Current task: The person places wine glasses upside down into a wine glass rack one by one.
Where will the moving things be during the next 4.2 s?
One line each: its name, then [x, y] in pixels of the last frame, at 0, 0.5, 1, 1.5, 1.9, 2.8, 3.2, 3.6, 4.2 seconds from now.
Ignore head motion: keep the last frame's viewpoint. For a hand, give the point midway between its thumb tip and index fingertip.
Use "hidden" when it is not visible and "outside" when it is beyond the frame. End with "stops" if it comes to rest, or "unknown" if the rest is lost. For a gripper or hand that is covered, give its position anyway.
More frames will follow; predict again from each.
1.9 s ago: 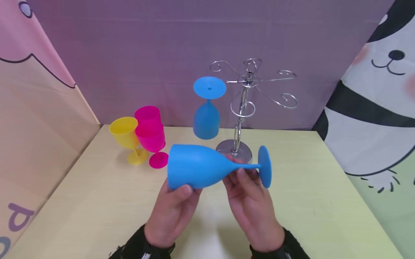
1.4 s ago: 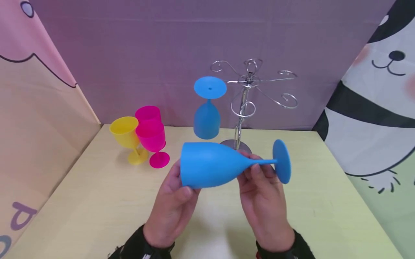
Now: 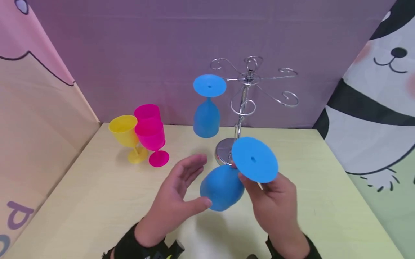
blue plastic wine glass: [233, 178] [229, 180] [227, 181] [227, 181] [226, 178] [225, 173] [226, 171] [226, 170] [246, 154]
left hand: [208, 174] [223, 188] [224, 188] [224, 188] [223, 186] [220, 181] [220, 180] [217, 178] [237, 164]
right hand: [242, 167] [236, 171] [233, 171] [239, 169] [261, 156] [233, 182] [233, 180] [234, 179] [254, 164]

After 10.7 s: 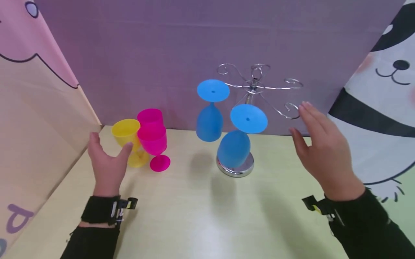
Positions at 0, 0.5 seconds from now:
left hand: [112, 136] [122, 132]

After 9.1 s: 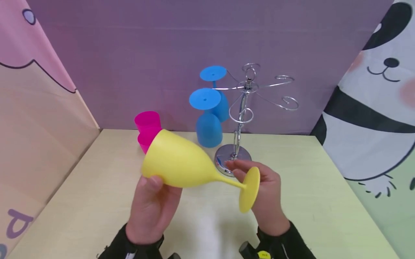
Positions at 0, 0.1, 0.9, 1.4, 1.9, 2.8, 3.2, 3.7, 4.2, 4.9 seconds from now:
yellow plastic wine glass: [191, 165] [192, 165] [205, 162] [214, 164] [217, 165] [243, 162] [237, 170] [236, 176] [234, 179] [230, 185]
left hand: [168, 161] [168, 160] [186, 159] [196, 166] [198, 166] [187, 162] [182, 160] [189, 163] [216, 177] [224, 187]
right hand: [235, 166] [231, 169] [234, 162] [243, 161] [245, 159] [270, 149] [262, 152] [251, 155] [240, 163] [235, 171]

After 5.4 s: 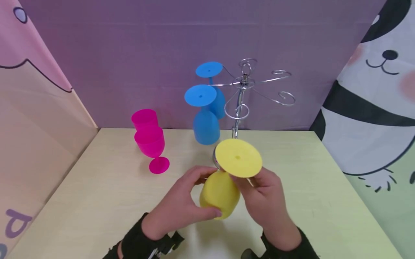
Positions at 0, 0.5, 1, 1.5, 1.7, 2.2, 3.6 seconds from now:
yellow plastic wine glass: [226, 182] [225, 181] [221, 177] [206, 163] stops
left hand: [222, 191] [221, 189] [217, 184] [204, 170] [202, 170] [205, 168] [205, 169]
right hand: [232, 169] [232, 169] [229, 168] [223, 166] [219, 168] stops

